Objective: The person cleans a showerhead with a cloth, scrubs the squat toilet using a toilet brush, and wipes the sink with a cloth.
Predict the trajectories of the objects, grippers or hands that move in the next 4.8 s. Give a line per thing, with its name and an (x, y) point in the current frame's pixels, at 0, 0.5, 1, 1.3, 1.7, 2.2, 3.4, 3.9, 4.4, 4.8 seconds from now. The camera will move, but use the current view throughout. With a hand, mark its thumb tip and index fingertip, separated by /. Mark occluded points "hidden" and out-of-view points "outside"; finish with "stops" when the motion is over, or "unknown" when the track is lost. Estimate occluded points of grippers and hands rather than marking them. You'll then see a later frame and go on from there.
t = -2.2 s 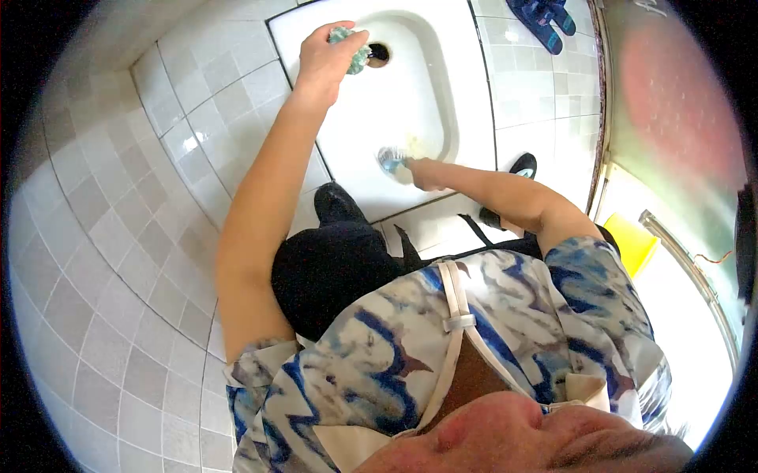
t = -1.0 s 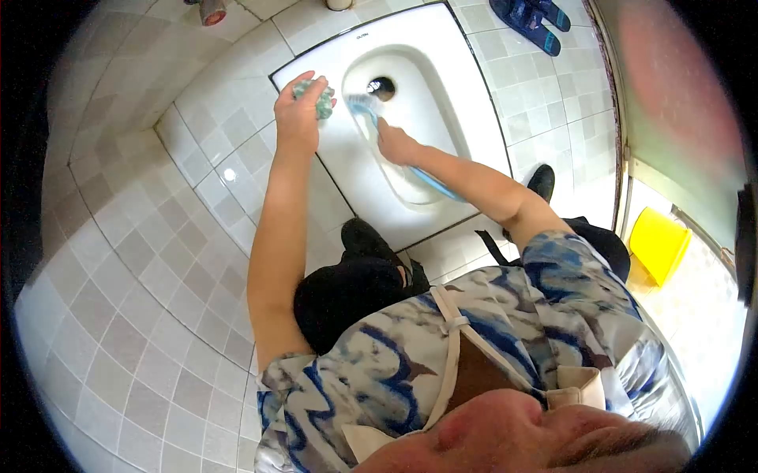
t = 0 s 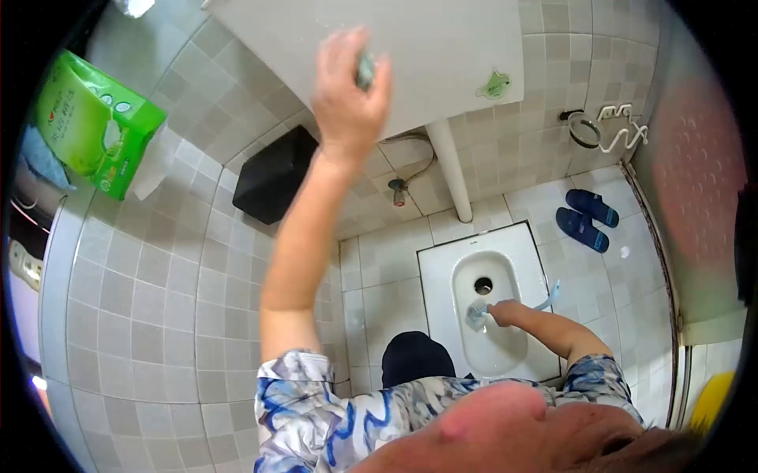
green checkered cloth: (365, 69) (329, 5) outside outside outside hidden (400, 217) (458, 358) (389, 285) (311, 205)
light blue toilet brush: (503, 312) (517, 289) (540, 242) (559, 192) hidden hidden (580, 168) (587, 292) (538, 386) (456, 243)

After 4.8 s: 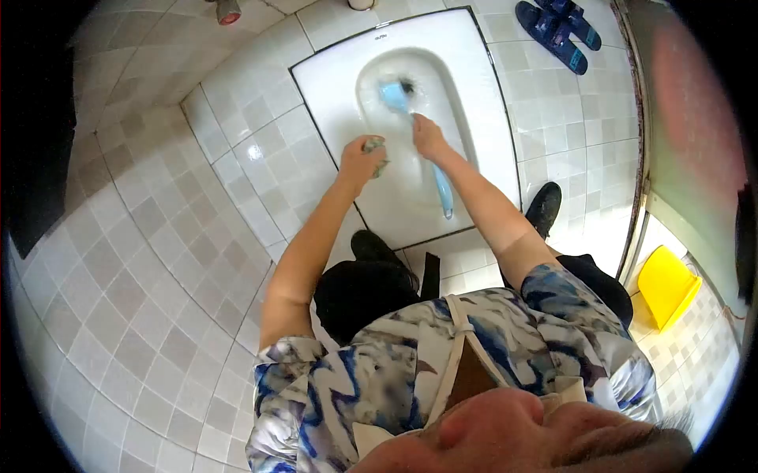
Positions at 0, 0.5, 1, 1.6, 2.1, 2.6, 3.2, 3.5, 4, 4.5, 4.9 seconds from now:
green checkered cloth: (375, 154) (344, 142) (362, 142) (401, 135) (404, 143) (408, 144) (413, 148) (412, 151) (411, 151) (402, 141) (397, 144)
light blue toilet brush: (420, 136) (443, 140) (435, 146) (486, 195) (492, 136) (479, 204) (470, 222) (506, 156) (481, 183) (503, 128) (479, 132)
left hand: (385, 150)/(383, 143) (342, 131)/(341, 129) (359, 130)/(358, 128) (402, 126)/(401, 123) (408, 135)/(408, 132) (413, 138)/(412, 133) (415, 138)/(413, 132) (415, 141)/(414, 134) (413, 138)/(412, 132) (404, 135)/(403, 130) (402, 134)/(400, 130)
right hand: (416, 126)/(414, 123) (449, 150)/(440, 144) (442, 154)/(433, 143) (495, 200)/(487, 196) (475, 141)/(474, 137) (487, 207)/(480, 200) (469, 223)/(467, 222) (487, 162)/(489, 160) (481, 192)/(480, 190) (482, 146)/(482, 142) (467, 125)/(468, 124)

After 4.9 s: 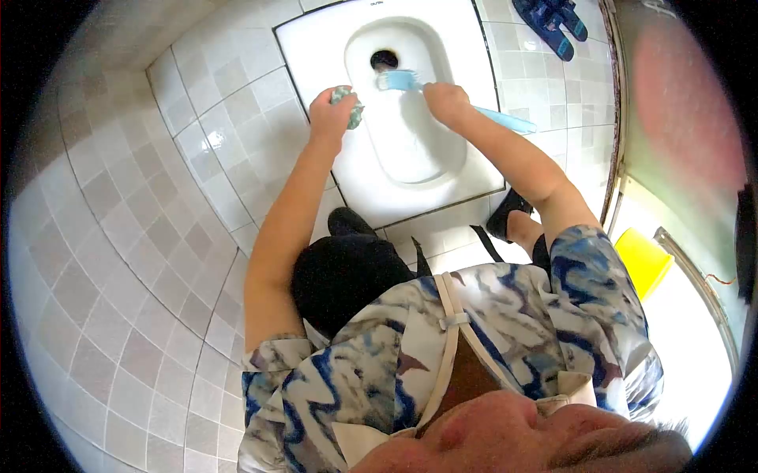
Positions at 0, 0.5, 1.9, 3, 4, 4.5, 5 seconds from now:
green checkered cloth: (349, 108) (363, 100) (647, 8) (591, 18) (693, 85) (689, 113) (689, 146)
light blue toilet brush: (444, 97) (457, 87) hidden (642, 21) stops
left hand: (356, 96)/(353, 91) (373, 89)/(371, 80) unknown
right hand: (433, 88)/(433, 88) (453, 94)/(451, 95) unknown

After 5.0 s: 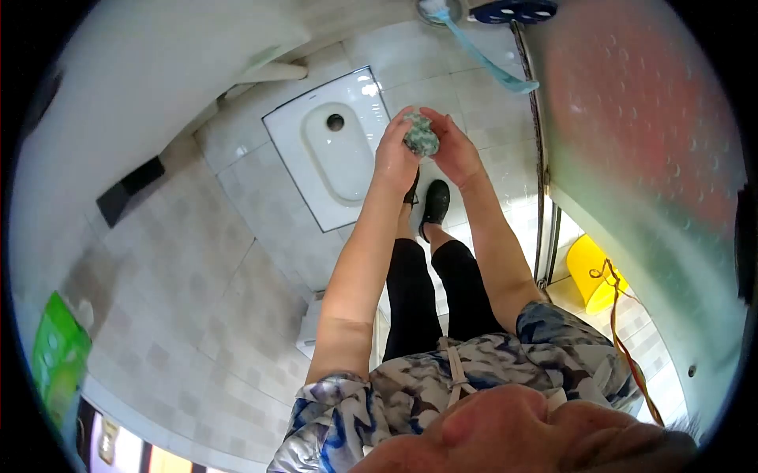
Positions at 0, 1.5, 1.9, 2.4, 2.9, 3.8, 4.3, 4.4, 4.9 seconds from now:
green checkered cloth: (419, 135) (153, 355) (64, 307) hidden (28, 211) hidden (283, 405) (335, 390) (414, 359)
left hand: (406, 123)/(411, 110) (127, 334)/(151, 314) (111, 331)/(98, 294) (60, 221)/(31, 207) (51, 260)/(42, 255) unknown
right hand: (447, 118)/(426, 110) (115, 364)/(137, 351) (74, 326)/(52, 283) unknown

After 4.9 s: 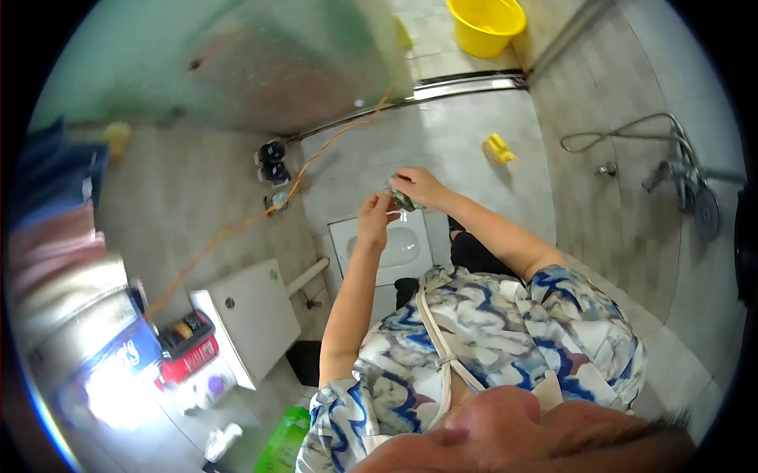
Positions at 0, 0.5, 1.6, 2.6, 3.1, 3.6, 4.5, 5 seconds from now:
green checkered cloth: (402, 197) (436, 182) (416, 140) (508, 146) (492, 163) (432, 96) (370, 81) (339, 126)
yellow detergent bottle: (499, 149) (499, 149) (499, 149) (530, 166) (552, 216) (533, 224) stops
left hand: (389, 193)/(393, 198) (422, 167)/(423, 174) (404, 125)/(417, 134) (510, 142)/(511, 144) (495, 156)/(496, 159) (426, 104)/(419, 90) (343, 66)/(362, 70) (306, 107)/(305, 123)
right hand: (392, 184)/(395, 185) (451, 180)/(448, 179) (471, 126)/(464, 136) (528, 176)/(533, 185) (543, 229)/(549, 226) (432, 88)/(416, 96) (343, 64)/(354, 63) (309, 109)/(321, 123)

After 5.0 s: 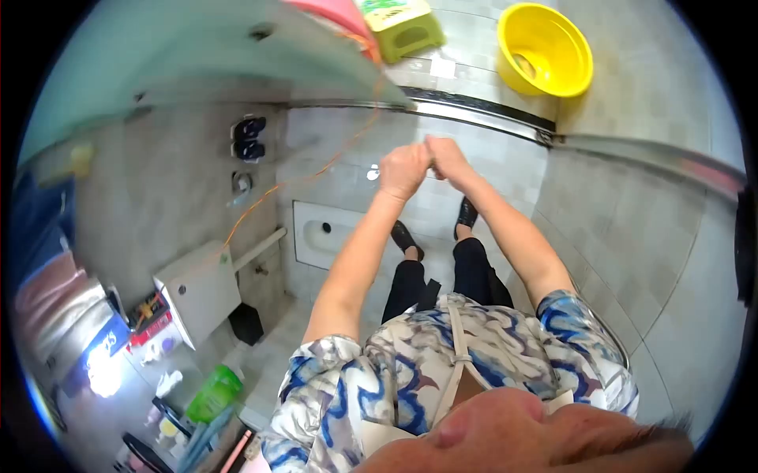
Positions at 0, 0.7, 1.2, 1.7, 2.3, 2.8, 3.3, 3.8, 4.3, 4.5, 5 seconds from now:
green checkered cloth: (433, 189) (360, 220) (467, 252) (535, 302) (528, 307) hidden hidden hidden (468, 218) (406, 182) (311, 172)
small chrome tap handle: (603, 307) (603, 307) (603, 307) (564, 323) (559, 319) (559, 319) (555, 310) (552, 301) (554, 308) (554, 308) hidden
left hand: (426, 150)/(416, 155) (352, 213)/(360, 203) (469, 245)/(473, 241) (533, 301)/(539, 295) (535, 297)/(531, 299) (529, 294)/(525, 295) (542, 327)/(555, 305) (543, 300)/(556, 283) (450, 213)/(449, 204) (393, 185)/(391, 179) (267, 193)/(272, 194)
right hand: (427, 141)/(425, 157) (352, 213)/(356, 209) (533, 290)/(529, 292) (561, 311)/(554, 317) (533, 324)/(536, 323) (530, 294)/(524, 295) (527, 305)/(525, 297) (527, 284)/(521, 279) (484, 199)/(474, 208) (419, 158)/(411, 172) (299, 175)/(305, 167)

